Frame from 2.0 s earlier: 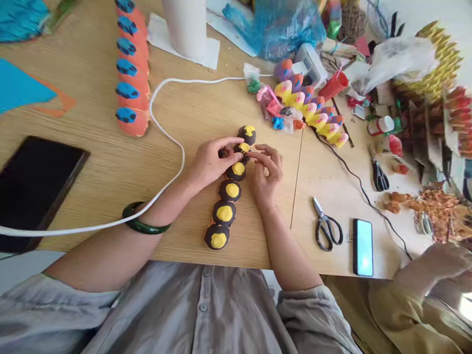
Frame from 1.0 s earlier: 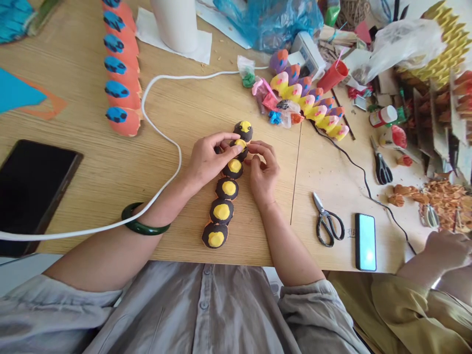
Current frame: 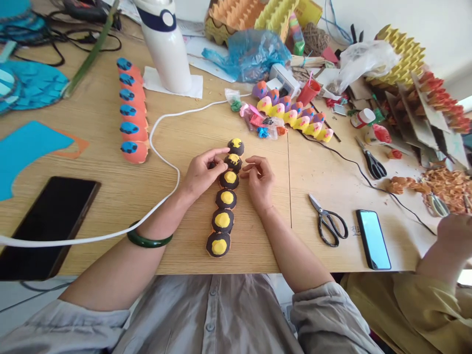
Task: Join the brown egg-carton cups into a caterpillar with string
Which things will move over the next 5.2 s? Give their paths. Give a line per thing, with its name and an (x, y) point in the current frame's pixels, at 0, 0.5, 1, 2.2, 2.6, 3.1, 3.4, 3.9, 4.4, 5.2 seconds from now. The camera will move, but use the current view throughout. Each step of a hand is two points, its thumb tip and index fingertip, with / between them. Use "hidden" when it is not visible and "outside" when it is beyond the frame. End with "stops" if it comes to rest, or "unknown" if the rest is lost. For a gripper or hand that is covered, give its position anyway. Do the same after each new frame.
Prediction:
brown egg-carton cup strip with yellow dots: (228, 193) (228, 189) (232, 182) stops
left hand: (228, 165)/(231, 151) (225, 161)/(228, 149) (222, 159)/(223, 151) (239, 166)/(239, 155) (237, 164)/(236, 165) (239, 166)/(238, 164) (237, 163)/(237, 163) (238, 164)/(237, 164) (228, 155)/(227, 155) (224, 164)/(228, 163)
right hand: (252, 167)/(246, 163) (252, 170)/(246, 164) (248, 172)/(242, 168) (240, 170)/(238, 167) (237, 171)/(236, 167) (239, 169)/(236, 170) (236, 170)/(234, 170) (235, 170)/(234, 171) (244, 165)/(241, 166) (248, 160)/(244, 165)

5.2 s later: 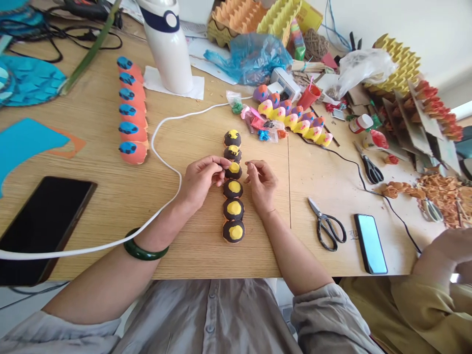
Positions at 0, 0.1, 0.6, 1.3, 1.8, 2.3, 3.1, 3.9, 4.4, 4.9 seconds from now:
left hand: (225, 167)/(229, 166) (229, 167)/(234, 167) (238, 168)/(243, 169) (240, 170)/(239, 172) (237, 168)/(233, 176) (224, 156)/(229, 164) (232, 167)/(229, 155) (242, 175)/(242, 171) (238, 171)/(236, 174) (237, 168)/(236, 173)
right hand: (249, 164)/(245, 169) (247, 165)/(242, 171) (245, 167)/(236, 178) (245, 169)/(240, 173) (237, 175)/(235, 175) (247, 165)/(244, 176) (250, 161)/(247, 173) (243, 167)/(241, 180) (245, 167)/(239, 177) (244, 172)/(240, 167)

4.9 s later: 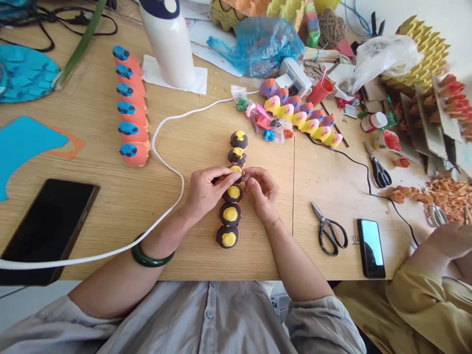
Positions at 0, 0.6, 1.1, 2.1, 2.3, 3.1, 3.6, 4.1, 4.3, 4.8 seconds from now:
left hand: (240, 174)/(240, 177) (240, 173)/(239, 179) (239, 173)/(240, 176) (240, 173)/(241, 176) (241, 176)/(241, 176) (235, 168)/(238, 164) (237, 172)/(238, 163) (240, 173)/(241, 166) (240, 174)/(241, 168) (239, 170)/(240, 172)
right hand: (248, 179)/(244, 172) (243, 178)/(242, 177) (245, 176)/(245, 171) (244, 175)/(242, 175) (244, 175)/(241, 174) (244, 177)/(236, 167) (243, 179)/(235, 166) (244, 181)/(237, 165) (244, 181)/(237, 165) (250, 179)/(241, 171)

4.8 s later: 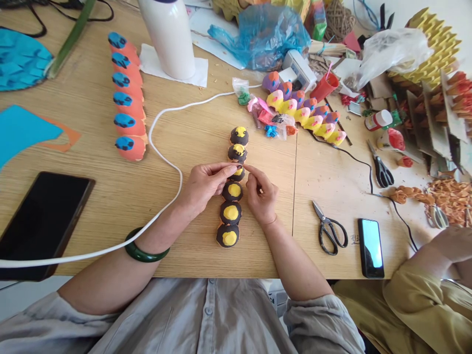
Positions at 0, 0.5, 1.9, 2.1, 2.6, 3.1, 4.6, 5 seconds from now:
left hand: (239, 166)/(240, 168) (240, 167)/(239, 168) (240, 169)/(241, 168) (240, 170)/(241, 169) (244, 173)/(243, 175) (243, 171)/(241, 178) (240, 176)/(240, 175) (242, 172)/(240, 175)

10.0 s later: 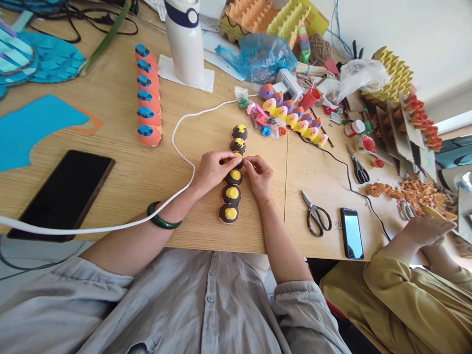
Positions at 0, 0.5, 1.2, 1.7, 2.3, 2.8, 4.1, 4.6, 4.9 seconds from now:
left hand: (242, 158)/(242, 160) (231, 147)/(236, 150) (231, 142)/(234, 146) (231, 143)/(235, 147) (230, 138)/(235, 138) (232, 138)/(236, 140) (233, 139)/(229, 153) (233, 142)/(232, 158) (229, 140)/(235, 145)
right hand: (243, 159)/(243, 162) (251, 136)/(249, 142) (246, 125)/(245, 132) (243, 124)/(243, 130) (244, 129)/(245, 134) (234, 133)/(235, 140) (237, 143)/(232, 143) (236, 144)/(234, 150) (246, 128)/(245, 131)

